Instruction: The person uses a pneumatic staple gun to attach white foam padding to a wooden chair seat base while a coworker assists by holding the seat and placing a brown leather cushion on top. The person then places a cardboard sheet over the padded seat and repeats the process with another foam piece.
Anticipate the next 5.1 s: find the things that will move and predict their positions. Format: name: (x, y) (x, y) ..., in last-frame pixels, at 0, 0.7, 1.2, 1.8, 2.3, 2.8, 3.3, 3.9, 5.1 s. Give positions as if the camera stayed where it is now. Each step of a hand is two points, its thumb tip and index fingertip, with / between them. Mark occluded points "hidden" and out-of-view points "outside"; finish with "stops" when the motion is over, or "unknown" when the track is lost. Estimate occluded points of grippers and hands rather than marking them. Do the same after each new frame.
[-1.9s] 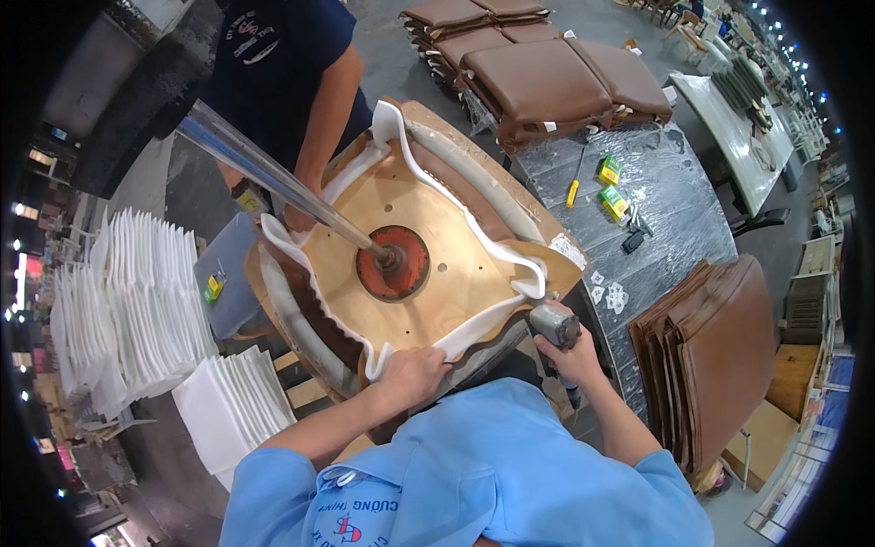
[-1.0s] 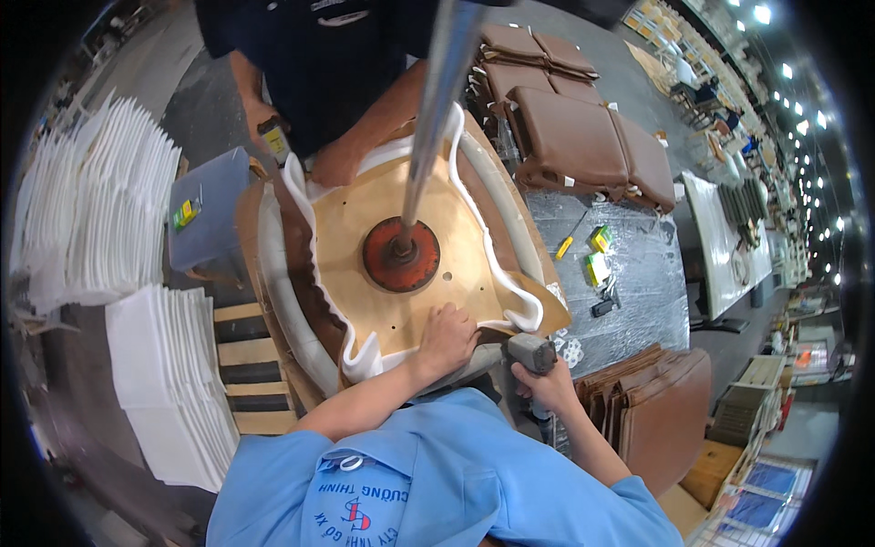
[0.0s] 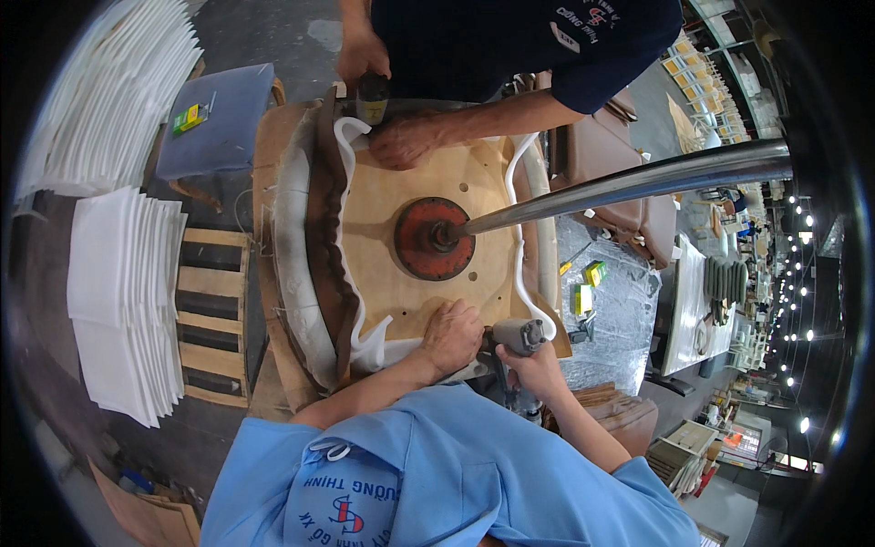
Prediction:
grey pneumatic staple gun: (518, 339) (512, 362) (511, 359) (504, 369) (468, 358) (463, 354) (490, 379) (516, 353) (508, 335)
left hand: (483, 333)/(476, 333) (420, 358)/(407, 348) (418, 357)/(407, 344) (426, 346)/(417, 344) (428, 345)/(422, 343) (428, 348)/(424, 346) (449, 339)/(446, 328) (476, 331)/(475, 318) (474, 326)/(471, 315)
right hand: (499, 347)/(503, 344) (491, 375)/(506, 341) (490, 368)/(510, 336) (479, 382)/(493, 349) (445, 367)/(452, 350) (439, 361)/(446, 356) (466, 381)/(489, 357) (496, 358)/(502, 346) (490, 343)/(497, 333)

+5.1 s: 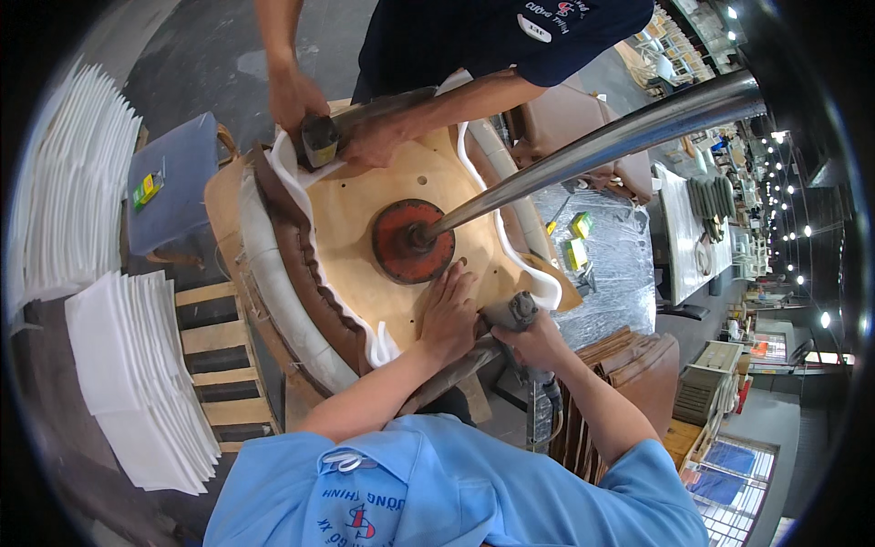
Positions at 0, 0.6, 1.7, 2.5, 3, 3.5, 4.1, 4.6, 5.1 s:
grey pneumatic staple gun: (511, 316) (506, 319) (492, 330) (486, 328) (484, 333) (514, 389) (548, 397) (556, 323) (553, 320)
left hand: (477, 315)/(471, 305) (473, 321)/(469, 312) (458, 328)/(457, 318) (441, 315)/(448, 303) (455, 381)/(457, 353) (452, 404)/(468, 370) (452, 385)/(456, 346) (446, 380)/(442, 353) (443, 380)/(439, 351)
right hand: (496, 329)/(500, 316) (489, 333)/(494, 319) (477, 347)/(483, 336) (471, 339)/(480, 339) (467, 348)/(476, 351) (487, 393)/(514, 355) (535, 396)/(542, 388) (546, 315)/(549, 313) (552, 311)/(554, 310)

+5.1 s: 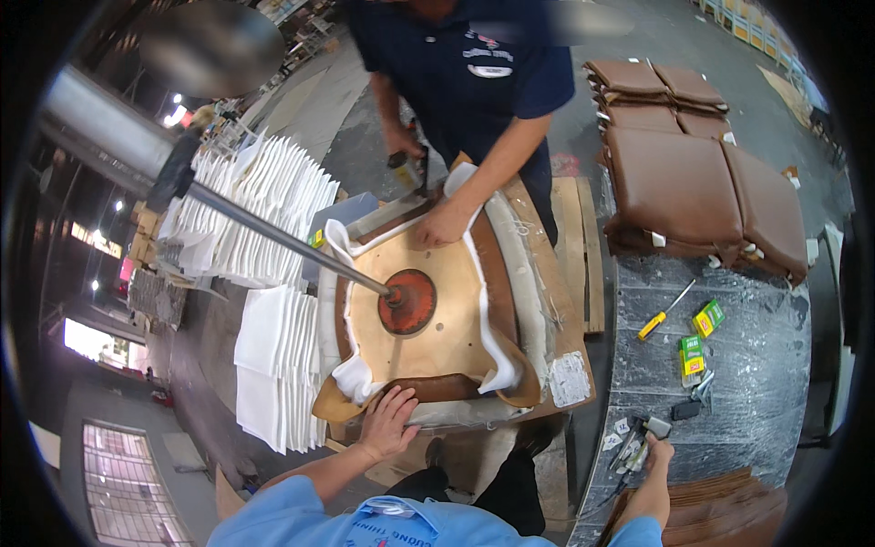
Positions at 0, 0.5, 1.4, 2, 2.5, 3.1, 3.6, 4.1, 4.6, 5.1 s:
brown leather sheet with tan backing: (718, 517) (718, 517) (718, 517) (718, 517) (718, 517) (718, 517) (718, 517) outside outside (717, 538)
wooden chair seat with foam and brown leather: (417, 304) (417, 304) (427, 298) (436, 299) (447, 297) (400, 166) stops
left hand: (418, 426)/(418, 398) (360, 385)/(348, 359) (368, 371)/(367, 343) (346, 362)/(349, 330) (342, 357)/(336, 336) (444, 444)/(452, 425) (432, 434)/(447, 412) (475, 439)/(488, 405) (484, 439)/(492, 404) (491, 430)/(486, 388)
right hand: (648, 429)/(656, 429) (602, 324)/(610, 314) (520, 346)/(563, 331) (570, 352)/(567, 341) (547, 381)/(556, 372) (535, 403)/(545, 389) outside (712, 546)/outside (720, 540)/(722, 546) outside

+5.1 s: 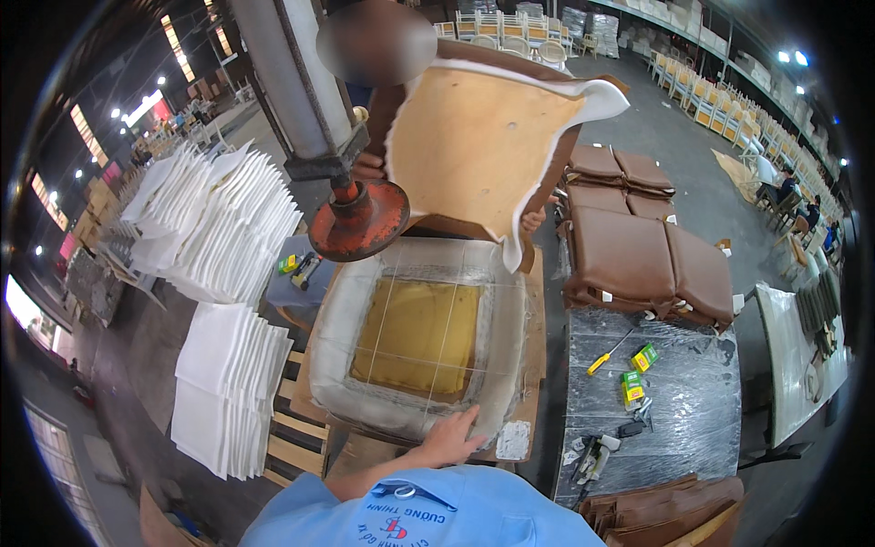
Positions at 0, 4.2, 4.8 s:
brown leather sheet with tan backing: (684, 517) hidden (706, 526)
left hand: (485, 438)/(476, 405) (498, 429)/(488, 393) (501, 424)/(490, 388)

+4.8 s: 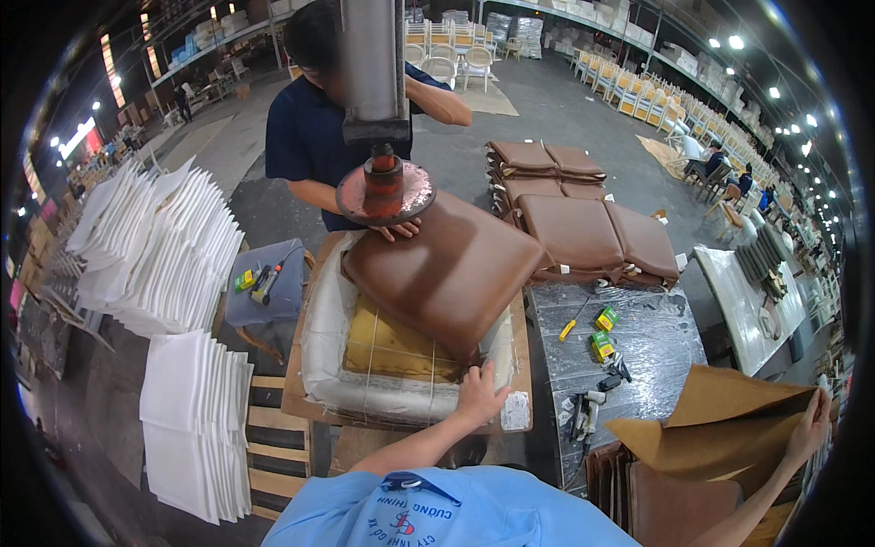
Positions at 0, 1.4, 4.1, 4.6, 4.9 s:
left hand: (510, 387)/(491, 356) (505, 393)/(485, 362) (443, 429)/(441, 397) (411, 436)/(414, 405) (404, 436)/(403, 404)
right hand: (819, 392)/(824, 384) (807, 364)/(808, 356) unknown

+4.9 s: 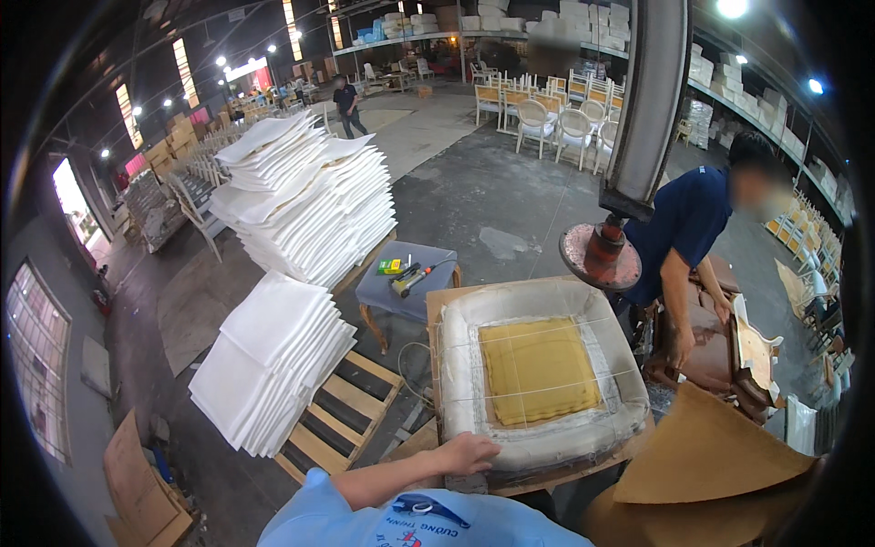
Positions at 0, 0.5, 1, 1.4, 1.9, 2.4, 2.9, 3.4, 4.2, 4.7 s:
brown leather sheet with tan backing: hidden (647, 477) (552, 490) (564, 455) (541, 381) (531, 379) (547, 377) (547, 387) (526, 372) (510, 372)
left hand: (497, 470)/(513, 443) (561, 466)/(582, 428) (399, 449)/(408, 440) (322, 406)/(343, 397) (440, 290)/(434, 296) (464, 266)/(461, 267) (452, 351)/(429, 331) (427, 386)/(426, 390) (454, 407)/(436, 386) (386, 467)/(387, 461)

